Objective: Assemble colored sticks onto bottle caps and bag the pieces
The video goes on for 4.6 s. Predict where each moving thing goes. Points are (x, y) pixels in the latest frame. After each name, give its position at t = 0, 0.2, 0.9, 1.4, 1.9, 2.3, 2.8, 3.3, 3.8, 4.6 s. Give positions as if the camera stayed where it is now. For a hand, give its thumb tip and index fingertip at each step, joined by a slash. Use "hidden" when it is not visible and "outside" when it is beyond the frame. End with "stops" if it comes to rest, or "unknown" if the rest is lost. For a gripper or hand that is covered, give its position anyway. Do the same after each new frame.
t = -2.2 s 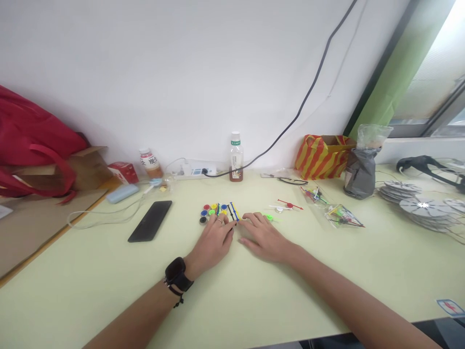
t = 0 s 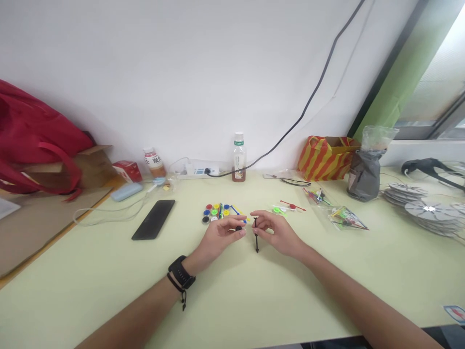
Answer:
black round cap: (238, 229) (241, 231) (243, 234) (240, 228) (240, 226) (242, 227) (244, 231) (244, 234) (248, 232) (244, 224)
black arrow stick: (256, 235) (255, 237) (259, 233) (267, 229) (257, 212) (243, 228) (242, 232) (246, 233) (250, 234) (247, 225)
right hand: (255, 231)/(251, 217) (253, 233)/(252, 217) (257, 223)/(255, 215) (263, 215)/(257, 214) (255, 222)/(253, 230) (252, 236)/(255, 245) (252, 234)/(251, 241) (254, 228)/(250, 231) (258, 221)/(253, 214) (257, 221)/(254, 217)

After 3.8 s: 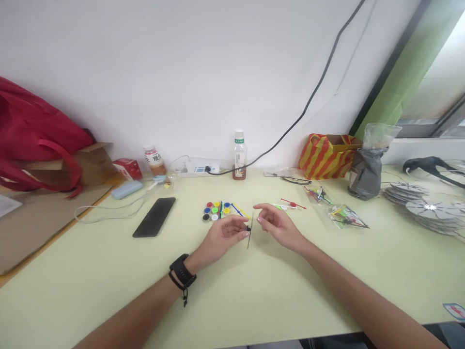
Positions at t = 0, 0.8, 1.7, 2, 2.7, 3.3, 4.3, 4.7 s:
black round cap: (248, 229) (244, 221) (246, 225) (246, 224) (247, 225) (274, 199) (273, 209) (275, 209)
black arrow stick: (250, 231) (246, 222) (247, 227) (248, 226) (248, 226) (274, 196) (273, 208) (274, 206)
yellow round cap: (227, 210) (227, 210) (227, 210) (227, 210) (227, 210) hidden (241, 231) (243, 234)
left hand: (248, 234)/(249, 224) (246, 227)/(244, 220) (247, 230)/(247, 223) (247, 229)/(247, 222) (249, 232)/(247, 225) (237, 226)/(235, 209) (240, 234)/(244, 232) (243, 238)/(248, 234)
right hand: (258, 218)/(253, 212) (257, 219)/(254, 214) (254, 226)/(251, 218) (259, 220)/(257, 226) (251, 228)/(249, 225) (279, 203)/(274, 202) (280, 211)/(274, 213) (255, 230)/(250, 226)

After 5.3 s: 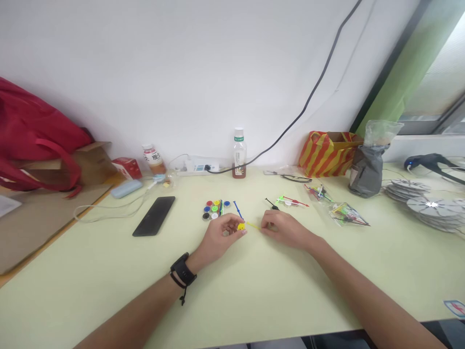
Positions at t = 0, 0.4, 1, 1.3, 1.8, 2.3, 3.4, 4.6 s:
yellow round cap: (241, 227) (238, 222) (239, 221) (241, 223) (246, 228) (247, 232) (248, 228) (259, 212)
yellow arrow stick: (254, 226) (255, 227) (267, 211) (261, 217) (248, 229) (247, 230) (251, 233) (264, 214)
left hand: (246, 231)/(244, 226) (243, 226)/(239, 221) (244, 227)/(242, 219) (246, 232)/(244, 221) (249, 234)/(252, 227) (246, 235)/(251, 231) (247, 230)/(247, 226) (244, 232)/(244, 215)
right hand: (264, 230)/(265, 233) (264, 227)/(263, 232) (261, 216)/(262, 217) (262, 217)/(262, 217) (251, 232)/(252, 228) (255, 223)/(254, 223) (260, 219)/(257, 200) (260, 215)/(257, 216)

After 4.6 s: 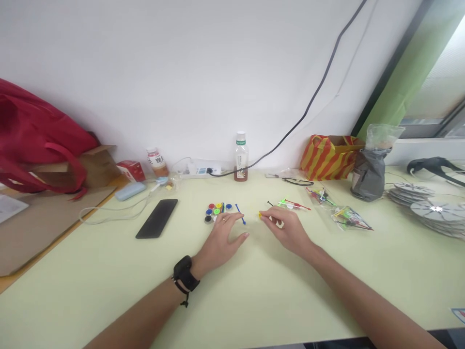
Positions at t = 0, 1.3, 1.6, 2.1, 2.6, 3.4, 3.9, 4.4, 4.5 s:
yellow round cap: (262, 215) hidden (274, 210) stops
yellow arrow stick: (267, 217) (267, 211) (273, 209) stops
blue round cap: (229, 207) (251, 229) (249, 232) (243, 232) (246, 228) (247, 232) (249, 228) stops
blue arrow stick: (240, 214) (256, 225) (256, 232) (255, 221) (245, 229) (250, 232) stops
left hand: (246, 235)/(246, 218) (251, 250)/(258, 228) (248, 244)/(254, 232) (247, 237)/(247, 232) (250, 234)/(252, 226) (251, 240)/(251, 234) (249, 233)/(248, 226) stops
right hand: (262, 218)/(259, 219) (270, 215)/(265, 217) (264, 228)/(261, 232) (260, 223)/(262, 226) (255, 228)/(249, 228) (255, 225)/(252, 223) (263, 217)/(256, 212) (257, 225)/(267, 241) (256, 225)/(260, 233)

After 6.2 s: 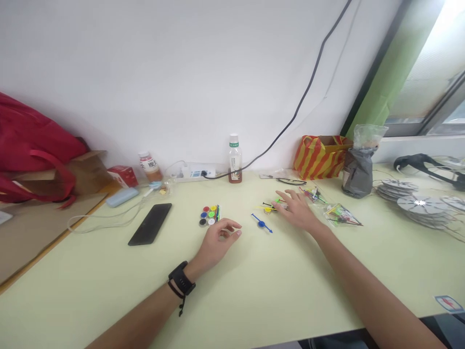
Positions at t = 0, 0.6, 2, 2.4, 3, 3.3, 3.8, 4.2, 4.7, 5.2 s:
black round cap: hidden (256, 219) (239, 227) stops
black arrow stick: (270, 205) (254, 218) (237, 226) stops
yellow round cap: (267, 209) (248, 214) hidden (238, 220) stops
yellow arrow stick: (267, 208) (248, 213) hidden (237, 218) stops
blue round cap: (261, 224) (260, 223) (248, 228) stops
blue arrow stick: (262, 223) (258, 223) (246, 228) stops
clear plastic bag: hidden hidden (289, 173) (292, 171) (248, 184) (244, 195) (242, 197) (243, 208) (239, 197) (240, 197)
left hand: (240, 231)/(240, 229) (240, 231)/(240, 228) (247, 221)/(249, 206) (234, 213)/(236, 200) (250, 190)/(250, 185) (239, 179)/(237, 185) (239, 179)/(237, 182) (242, 187)/(241, 188) (227, 178)/(226, 181) (228, 187)/(228, 190)
right hand: (275, 203)/(275, 195) (263, 230)/(251, 217) (288, 187)/(288, 184) (301, 170)/(298, 169) (251, 178)/(245, 172) (253, 177)/(250, 170) (247, 186)/(242, 168) (241, 198)/(231, 179) (253, 185)/(250, 181) (257, 186)/(255, 181)

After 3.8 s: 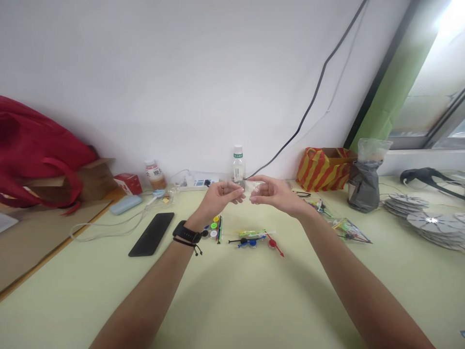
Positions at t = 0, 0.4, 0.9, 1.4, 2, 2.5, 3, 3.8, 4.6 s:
clear plastic bag: (248, 210) (248, 223) (245, 211) (246, 210) (249, 209) (245, 208) (248, 206) (242, 195) (246, 201)
left hand: (245, 192)/(243, 195) (248, 201)/(247, 201) (233, 191)/(232, 193) (234, 200)/(233, 202) (239, 196)/(241, 199) (246, 200)/(252, 201) (246, 190)/(254, 195) (231, 180)/(233, 175) (247, 215)/(259, 186)
right hand: (254, 199)/(248, 181) (248, 212)/(237, 192) (259, 199)/(256, 194) (263, 199)/(261, 194) (254, 193)/(259, 198) (256, 208)/(242, 203) (268, 233)/(240, 211) (268, 180)/(242, 191) (257, 178)/(241, 200)

